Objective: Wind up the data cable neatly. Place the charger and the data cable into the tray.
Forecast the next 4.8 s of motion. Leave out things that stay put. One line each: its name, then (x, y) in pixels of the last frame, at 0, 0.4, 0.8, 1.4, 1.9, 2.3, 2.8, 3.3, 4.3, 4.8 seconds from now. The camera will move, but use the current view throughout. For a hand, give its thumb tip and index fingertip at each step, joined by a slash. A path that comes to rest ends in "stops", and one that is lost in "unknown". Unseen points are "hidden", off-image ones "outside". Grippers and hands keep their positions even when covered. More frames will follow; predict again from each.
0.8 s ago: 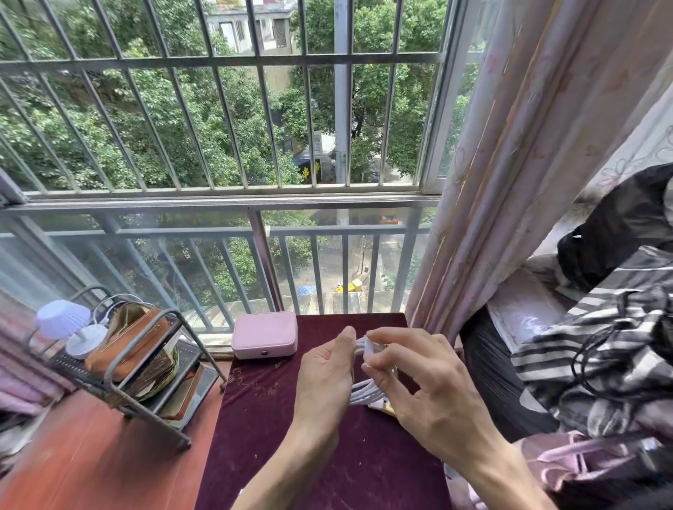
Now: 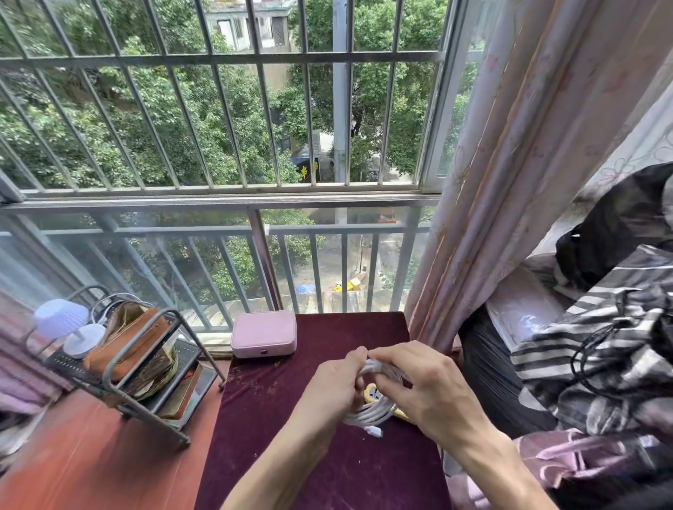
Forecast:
coiled white data cable: (372, 394) (377, 387) (354, 369) (345, 430) (344, 472) (375, 484) (404, 471) outside outside outside
small white charger plug: hidden (246, 494) (246, 494) (246, 494) (246, 494) (255, 492) (286, 494) outside outside outside
left hand: (364, 345)/(362, 385) (367, 370)/(368, 392) (341, 362)/(361, 381) (324, 416)/(342, 436) (262, 500)/(235, 498) (264, 492)/(249, 497) (300, 490)/(295, 503) outside outside outside
right hand: (376, 379)/(367, 359) (374, 377)/(367, 341) (387, 399)/(397, 381) (351, 415)/(358, 445) (348, 466)/(356, 490) (379, 481)/(390, 508) (409, 466)/(430, 495) outside outside outside

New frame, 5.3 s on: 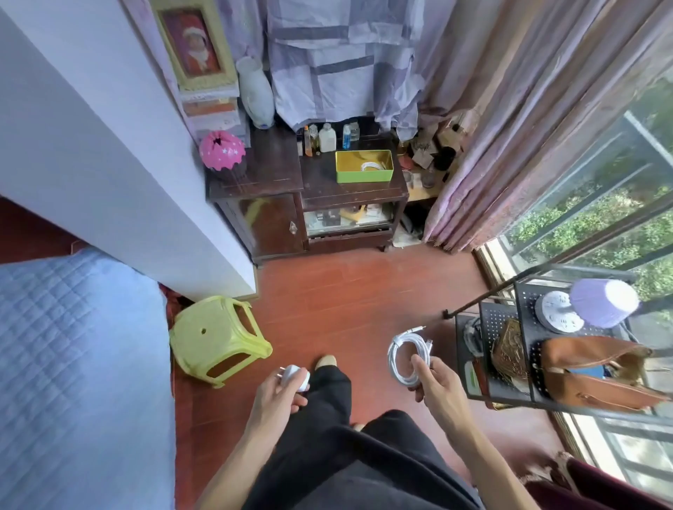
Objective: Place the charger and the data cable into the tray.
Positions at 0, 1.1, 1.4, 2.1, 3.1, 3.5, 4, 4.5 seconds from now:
coiled white data cable: (409, 358) (413, 180) (404, 158) (382, 123) (372, 168) (373, 162) stops
small white charger plug: (296, 378) (344, 163) (328, 152) (336, 102) (340, 139) (341, 136) (353, 155) hidden
left hand: (303, 374)/(303, 383) (348, 157)/(347, 175) (332, 151)/(330, 157) (343, 100)/(341, 113) (346, 141)/(340, 144) (344, 144)/(343, 138) (354, 158)/(349, 157) (349, 166)/(350, 164)
right hand: (414, 359)/(418, 384) (417, 178)/(417, 196) (408, 155)/(406, 174) (384, 116)/(383, 134) (371, 168)/(380, 175) (376, 161)/(377, 163) (388, 175)/(387, 180) (390, 184)/(388, 184)

